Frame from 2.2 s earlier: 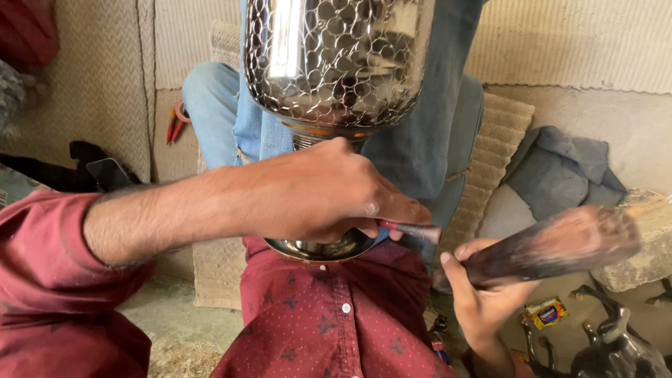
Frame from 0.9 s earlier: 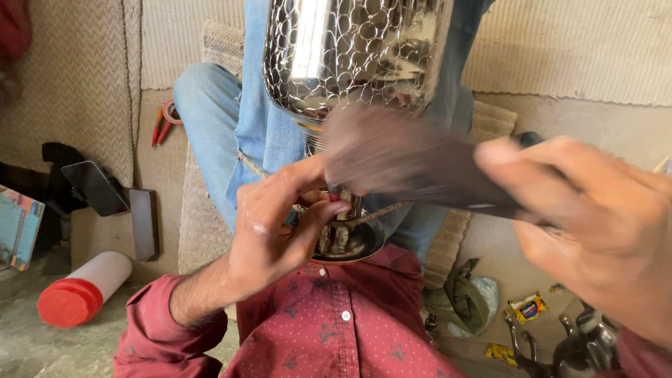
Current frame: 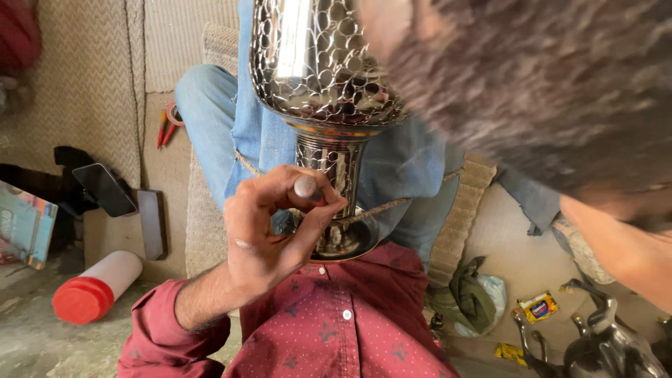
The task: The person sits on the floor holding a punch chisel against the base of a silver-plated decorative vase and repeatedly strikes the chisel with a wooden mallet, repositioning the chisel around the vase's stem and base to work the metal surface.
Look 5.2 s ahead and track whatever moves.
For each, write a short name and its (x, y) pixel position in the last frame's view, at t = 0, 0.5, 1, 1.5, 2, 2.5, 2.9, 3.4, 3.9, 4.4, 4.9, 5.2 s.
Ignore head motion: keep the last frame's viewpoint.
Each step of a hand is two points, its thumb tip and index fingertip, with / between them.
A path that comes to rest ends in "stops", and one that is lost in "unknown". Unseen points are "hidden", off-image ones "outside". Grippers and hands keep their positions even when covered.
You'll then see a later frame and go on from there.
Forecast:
metal punch chisel with red band: (310, 191) (357, 184) (388, 192) (425, 216) (359, 186) (343, 192) (330, 192) (313, 193) (332, 186) (351, 180) (384, 176) (396, 181)
dark wooden mallet stick: (546, 105) (477, 166) (658, 222) (482, 217) (497, 175) (456, 173) (459, 175) (458, 161) (445, 188) (480, 160) (545, 137) (523, 161)
left hand: (337, 202)/(305, 178) (358, 200)/(359, 159) (378, 212)/(412, 169) (389, 230)/(455, 195) (356, 196)/(356, 156) (341, 192)/(341, 161) (335, 205)/(302, 181) (336, 198)/(325, 181) (326, 202)/(332, 178) (358, 191)/(350, 159) (370, 191)/(397, 156) (385, 199)/(422, 156)
right hand: (575, 194)/(536, 125) (556, 207)/(518, 144) (577, 220)/(604, 221) (474, 240)/(521, 209) (497, 204)/(550, 166) (534, 195)/(535, 125) (572, 204)/(526, 130) (561, 197)/(513, 130) (559, 200)/(496, 149) (550, 195)/(542, 106) (529, 196)/(586, 109) (488, 216)/(510, 162)

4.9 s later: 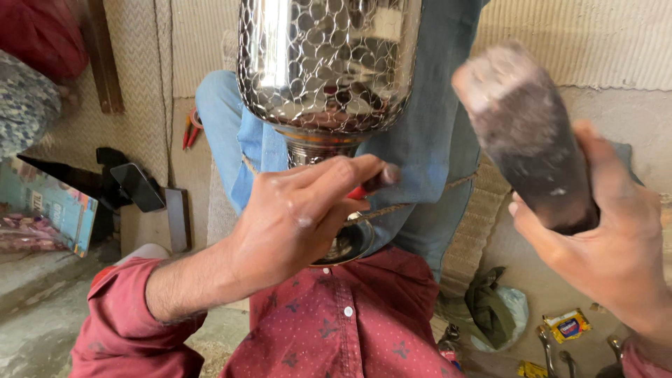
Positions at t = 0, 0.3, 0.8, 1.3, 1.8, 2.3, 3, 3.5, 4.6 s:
metal punch chisel with red band: (364, 187) (378, 191) (398, 205) (423, 208) (273, 189) (302, 169) (405, 141) (414, 138) (356, 132)
dark wooden mallet stick: (533, 147) (524, 169) (480, 212) (488, 233) (463, 208) (592, 288) (609, 204) (631, 245) (511, 105)
left hand: (354, 200)/(374, 169) (370, 208)/(401, 168) (375, 212)/(434, 182) (390, 218)/(465, 189) (302, 187)/(261, 171) (313, 150)/(305, 139) (365, 147)/(424, 116) (362, 154)/(430, 109) (363, 136)/(352, 96)
right hand: (519, 206)/(574, 120) (487, 224)/(510, 170) (454, 242)/(484, 213) (434, 255)/(466, 237) (401, 252)/(439, 194) (466, 275)/(579, 219) (470, 233)/(536, 204) (539, 226)/outside (577, 180)/(609, 94)

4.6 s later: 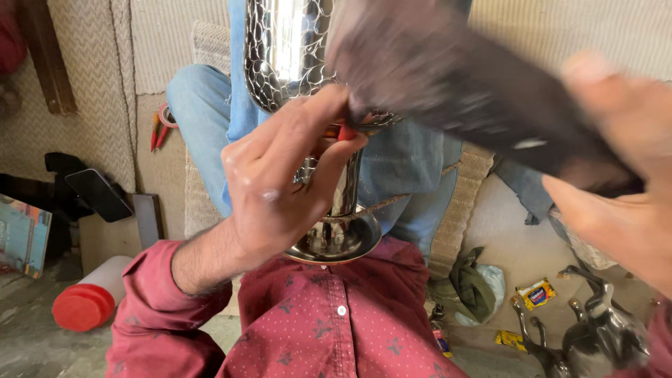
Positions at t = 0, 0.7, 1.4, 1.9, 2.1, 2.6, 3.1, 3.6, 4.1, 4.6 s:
metal punch chisel with red band: (349, 128) (378, 136) (421, 166) (418, 184) (407, 196) (394, 176) (382, 159) (371, 144) (382, 137) (388, 139)
dark wooden mallet stick: (488, 100) (563, 100) (539, 188) (499, 193) (494, 198) (580, 224) (583, 224) (586, 216) (610, 202) (512, 128)
left hand: (354, 133)/(346, 92) (364, 145)/(387, 109) (367, 181)/(441, 135) (354, 186)/(425, 155) (370, 201)/(469, 170) unknown
right hand: (547, 168)/(576, 89) (560, 175)/(590, 145) (477, 222)/(520, 205) (466, 226)/(520, 195) (461, 228)/(520, 204) (453, 218)/(504, 216) (463, 220)/(531, 221) (470, 222)/(546, 214) (493, 214)/(605, 203) (540, 189)/(600, 139)

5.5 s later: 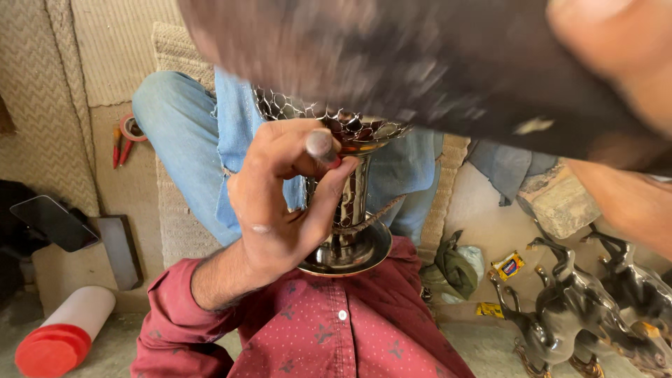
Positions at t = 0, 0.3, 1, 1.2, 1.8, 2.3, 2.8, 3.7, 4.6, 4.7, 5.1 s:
metal punch chisel with red band: (329, 156) (342, 158) (396, 150) (409, 170) (417, 200) (381, 154) (384, 152) (331, 163) (385, 161) (399, 166) (408, 187)
dark wooden mallet stick: (462, 73) (475, 117) (526, 130) (585, 160) (494, 214) (520, 168) (616, 96) (473, 66) (526, 118) (555, 136) (601, 163)
left hand: (345, 162)/(314, 144) (352, 159)/(329, 139) (354, 169)/(413, 128) (357, 185)/(426, 140) (359, 201)/(443, 176) (346, 167)/(393, 123) (358, 169)/(390, 125) (350, 167)/(320, 142) (363, 178)/(390, 138) (357, 187)/(407, 144) (358, 201)/(430, 159)
right hand: (568, 147)/(515, 96) (580, 157)/(521, 102) (513, 194)/(559, 137) (506, 205)/(580, 156) (479, 227)/(516, 216) (505, 204)/(571, 179) (535, 167)/(548, 126) (612, 139)/(543, 50) (578, 194)/(601, 98) (564, 202)/(585, 139) (521, 216)/(564, 185)

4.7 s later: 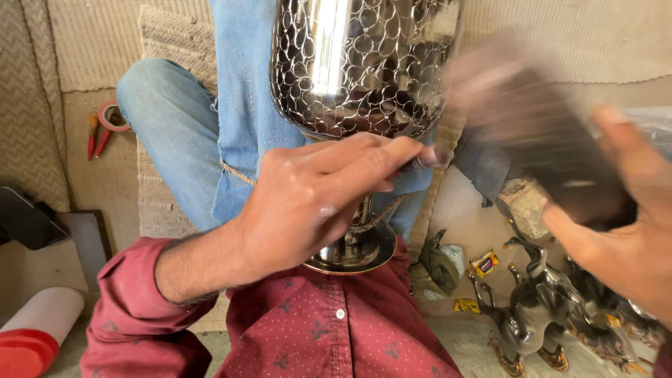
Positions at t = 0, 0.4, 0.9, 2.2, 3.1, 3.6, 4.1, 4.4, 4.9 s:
metal punch chisel with red band: (407, 165) (414, 186) (420, 211) (363, 165) (339, 172) (343, 180) (372, 166) (380, 174) (401, 185)
dark wooden mallet stick: (546, 142) (584, 169) (532, 224) (480, 124) (441, 111) (465, 136) (506, 108) (499, 153) (595, 160)
left hand: (361, 185)/(418, 144) (361, 200)/(438, 159) (356, 208)/(451, 193) (363, 171)/(359, 135) (355, 180)/(315, 149) (360, 181)/(327, 156) (372, 187)/(368, 145) (368, 186)/(392, 142) (367, 197)/(422, 162)
right hand: (551, 204)/(575, 145) (509, 217)/(551, 189) (510, 237)/(573, 225) (559, 169)/(556, 116) (613, 131)/(476, 74) (605, 160)/(507, 88) (562, 177)/(538, 71) (550, 202)/(586, 96) (528, 219)/(578, 181)

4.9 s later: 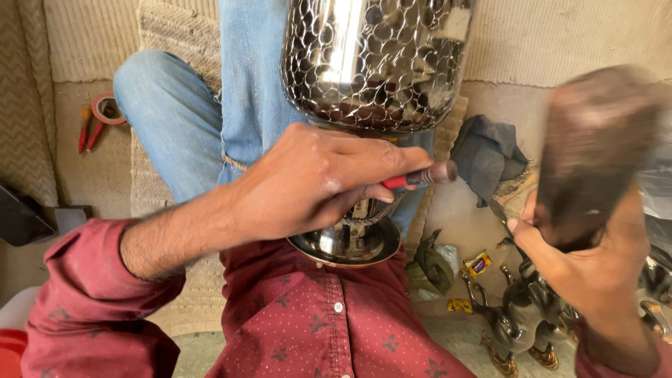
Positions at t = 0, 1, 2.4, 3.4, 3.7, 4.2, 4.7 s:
metal punch chisel with red band: (405, 181) (422, 236) (406, 220) (386, 179) (318, 158) (311, 176) (346, 175)
dark wooden mallet stick: (588, 163) (498, 273) (531, 311) (487, 214) (476, 149) (379, 113) (449, 140)
left hand: (371, 192)/(427, 158) (367, 214)/(459, 241) (380, 226)/(461, 222) (360, 191)/(417, 163) (340, 179)/(303, 134) (333, 186)/(294, 150) (351, 186)/(346, 151)
right hand: (523, 219)/(572, 182) (463, 244)/(485, 245) (476, 267)/(545, 284) (448, 235)/(488, 219) (481, 186)/(526, 154) (518, 165)/(448, 171) (521, 192)/(502, 101)

